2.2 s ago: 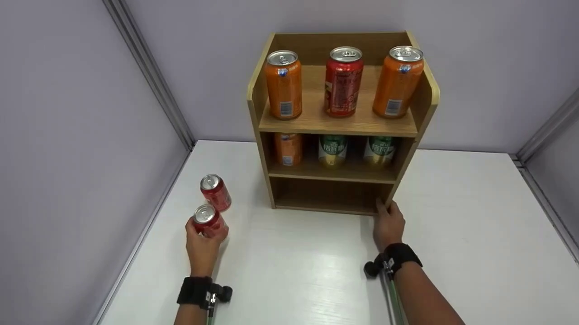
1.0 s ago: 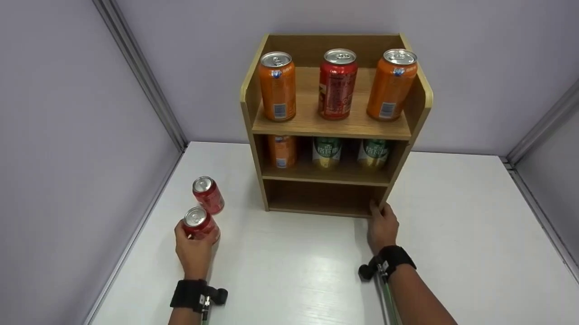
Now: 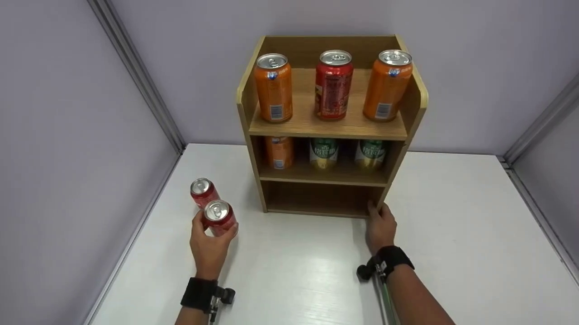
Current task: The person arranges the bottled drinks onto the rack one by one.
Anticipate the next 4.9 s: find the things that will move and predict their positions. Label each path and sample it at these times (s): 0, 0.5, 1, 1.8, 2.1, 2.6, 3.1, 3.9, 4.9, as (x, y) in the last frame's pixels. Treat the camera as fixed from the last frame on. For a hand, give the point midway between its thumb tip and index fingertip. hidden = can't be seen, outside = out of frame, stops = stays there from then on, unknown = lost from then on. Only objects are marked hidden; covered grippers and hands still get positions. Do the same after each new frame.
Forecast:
small red soda can: (220, 218) (240, 211) (267, 208) (308, 203) (320, 203) (336, 202) (347, 200) (351, 194) (351, 194)
left hand: (224, 215) (244, 210) (270, 207) (312, 202) (322, 202) (339, 202) (349, 197) (357, 195) (358, 193)

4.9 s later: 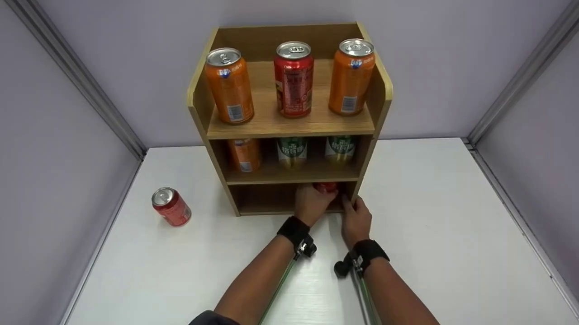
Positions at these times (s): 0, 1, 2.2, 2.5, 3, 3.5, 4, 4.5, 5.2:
left hand: (331, 188) (327, 184) (315, 188) (308, 195) (287, 206) (265, 209) (224, 208) (178, 208) (168, 203)

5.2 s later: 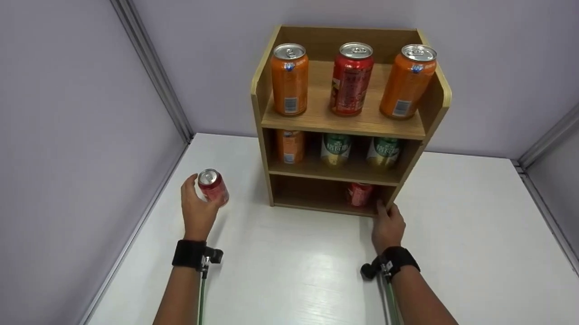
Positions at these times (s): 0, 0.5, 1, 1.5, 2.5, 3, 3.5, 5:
small red soda can: (214, 188) (213, 187) (211, 184) (212, 183) (210, 186) (207, 186) (215, 186) (279, 192)
left hand: (212, 183) (213, 183) (214, 180) (215, 181) (214, 183) (212, 183) (219, 184) (282, 189)

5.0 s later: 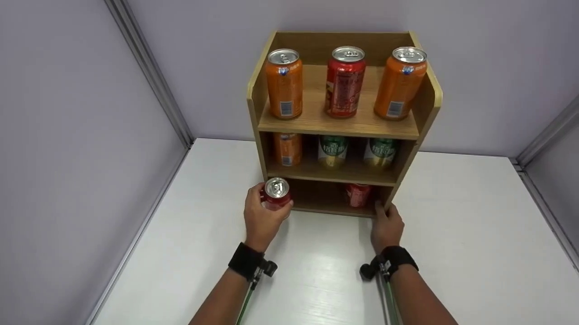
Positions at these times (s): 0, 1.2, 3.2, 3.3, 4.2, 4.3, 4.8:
small red soda can: (277, 194) (305, 192) hidden (306, 186) stops
left hand: (281, 191) (308, 187) unknown
right hand: (379, 198) (378, 199) (379, 198) (378, 198) (378, 197) (379, 198) (402, 208)

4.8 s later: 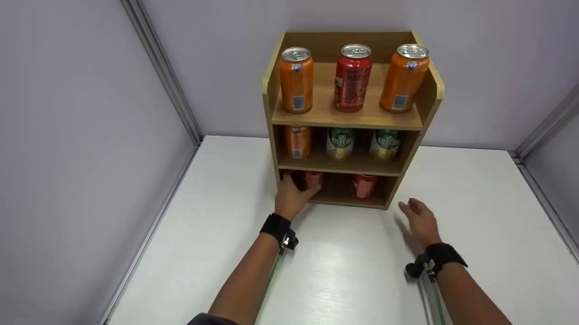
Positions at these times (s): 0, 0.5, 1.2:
left hand: (305, 177) (257, 171) (332, 161)
right hand: (406, 198) (461, 188) (385, 164)

